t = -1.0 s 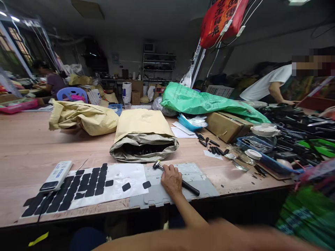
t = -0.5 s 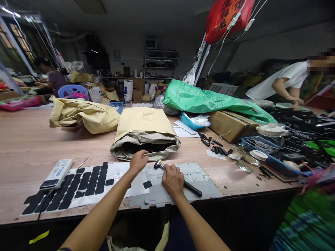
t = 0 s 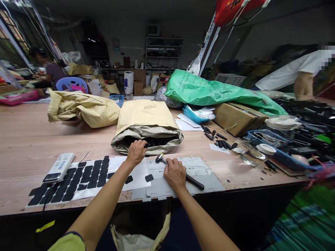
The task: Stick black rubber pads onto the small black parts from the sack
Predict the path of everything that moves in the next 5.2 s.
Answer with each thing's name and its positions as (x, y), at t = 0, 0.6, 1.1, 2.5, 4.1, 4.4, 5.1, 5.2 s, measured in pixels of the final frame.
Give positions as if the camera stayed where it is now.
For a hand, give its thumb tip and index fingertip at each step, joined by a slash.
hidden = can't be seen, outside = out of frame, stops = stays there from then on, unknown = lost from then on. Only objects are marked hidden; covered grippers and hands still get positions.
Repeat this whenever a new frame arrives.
small mallet with black handle: (180, 172) (180, 173) (177, 178) (175, 172) (178, 166) stops
left hand: (147, 150)/(146, 147) (137, 175)/(136, 171) (137, 176)/(137, 172) (137, 177)/(137, 172) (134, 144)/(133, 141) (135, 145)/(134, 142) (139, 176)/(137, 173) (139, 177)/(137, 174)
right hand: (169, 166)/(167, 161) (168, 166)/(168, 161) (169, 172)/(170, 170) (166, 164)/(164, 158) (169, 160)/(168, 157) stops

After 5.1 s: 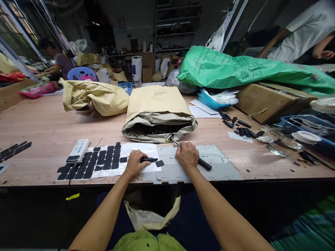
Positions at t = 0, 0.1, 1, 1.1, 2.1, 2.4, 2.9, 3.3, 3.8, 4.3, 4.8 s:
small mallet with black handle: (189, 153) (189, 153) (167, 177) (168, 176) (185, 157) stops
slim black plastic part: (149, 160) (149, 160) (148, 160) (148, 160) (148, 162) (149, 161) (158, 202) hidden hidden hidden hidden
left hand: (149, 162)/(148, 159) (150, 162)/(148, 160) (149, 163)/(148, 159) (150, 163)/(148, 159) (149, 164)/(148, 161) (150, 164)/(149, 161) (157, 206)/(157, 202) (153, 206)/(157, 198) (146, 134)/(148, 135) (146, 129)/(143, 131) (150, 155)/(149, 155)
right hand: (180, 147)/(180, 145) (181, 147)/(180, 146) (161, 167)/(155, 159) (162, 167)/(156, 159) (176, 151)/(174, 145) (175, 150)/(174, 146) stops

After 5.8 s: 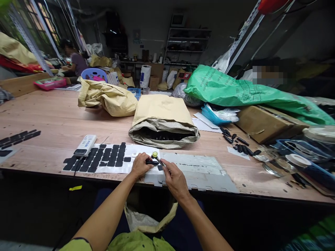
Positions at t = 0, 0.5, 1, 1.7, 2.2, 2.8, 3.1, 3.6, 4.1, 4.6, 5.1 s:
small mallet with black handle: (171, 176) (174, 179) (188, 165) (189, 164) (188, 164) (189, 165) (188, 165) (188, 164) (179, 171) (168, 180) (177, 177)
slim black plastic part: (152, 162) (152, 163) (152, 164) (162, 198) hidden hidden hidden hidden hidden hidden hidden
slim black plastic part: hidden hidden hidden hidden hidden hidden (155, 140) (151, 163) (152, 163) (148, 162) (152, 162)
left hand: (152, 165)/(152, 162) (152, 165)/(152, 162) (153, 166)/(152, 162) (162, 198)/(163, 196) (166, 213)/(168, 203) (157, 136)/(154, 135) (155, 142)/(154, 141) (152, 164)/(151, 160) (153, 165)/(150, 162) stops
right hand: (165, 167)/(160, 159) (168, 169)/(163, 162) (178, 156)/(176, 151) (179, 156)/(179, 154) (179, 156)/(179, 154) (179, 156)/(179, 154) (179, 156)/(179, 154) (179, 156)/(179, 154) (172, 161)/(169, 155) (163, 169)/(157, 163) (170, 167)/(166, 160)

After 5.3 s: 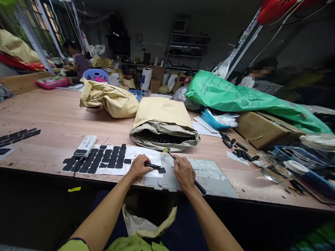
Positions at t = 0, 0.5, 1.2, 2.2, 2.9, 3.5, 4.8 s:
slim black plastic part: (153, 166) (153, 166) (152, 210) hidden hidden hidden hidden
left hand: (152, 168)/(150, 165) (152, 168)/(151, 166) (150, 215)/(151, 209) unknown

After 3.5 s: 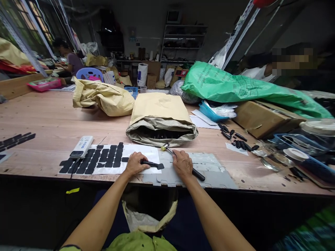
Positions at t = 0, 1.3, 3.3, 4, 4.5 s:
small mallet with black handle: (184, 163) (180, 168) (184, 163) (185, 163) (177, 169)
left hand: (149, 166)/(147, 163) (149, 166)/(146, 164) (154, 132)/(151, 134) (149, 164)/(149, 161) (150, 164)/(149, 161)
right hand: (175, 156)/(172, 152) (171, 158)/(168, 153) (175, 157)/(173, 153) (174, 156)/(173, 152) (169, 159)/(166, 155)

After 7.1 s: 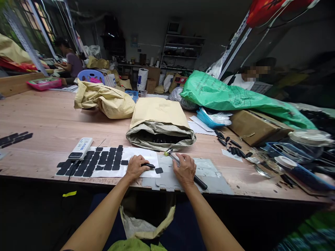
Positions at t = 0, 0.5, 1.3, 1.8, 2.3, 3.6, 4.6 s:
small mallet with black handle: (187, 169) (187, 169) (178, 169) stops
left hand: (149, 167)/(150, 164) (148, 165)/(149, 163) (148, 165)/(150, 162) (148, 166)/(150, 164) (147, 167)/(150, 165) (147, 167)/(150, 165) (147, 210)/(148, 205)
right hand: (175, 160)/(175, 154) (176, 161)/(176, 159) (169, 160)/(167, 155) (151, 168)/(151, 167) (151, 168)/(152, 170) (151, 168)/(151, 168) (170, 160)/(171, 160)

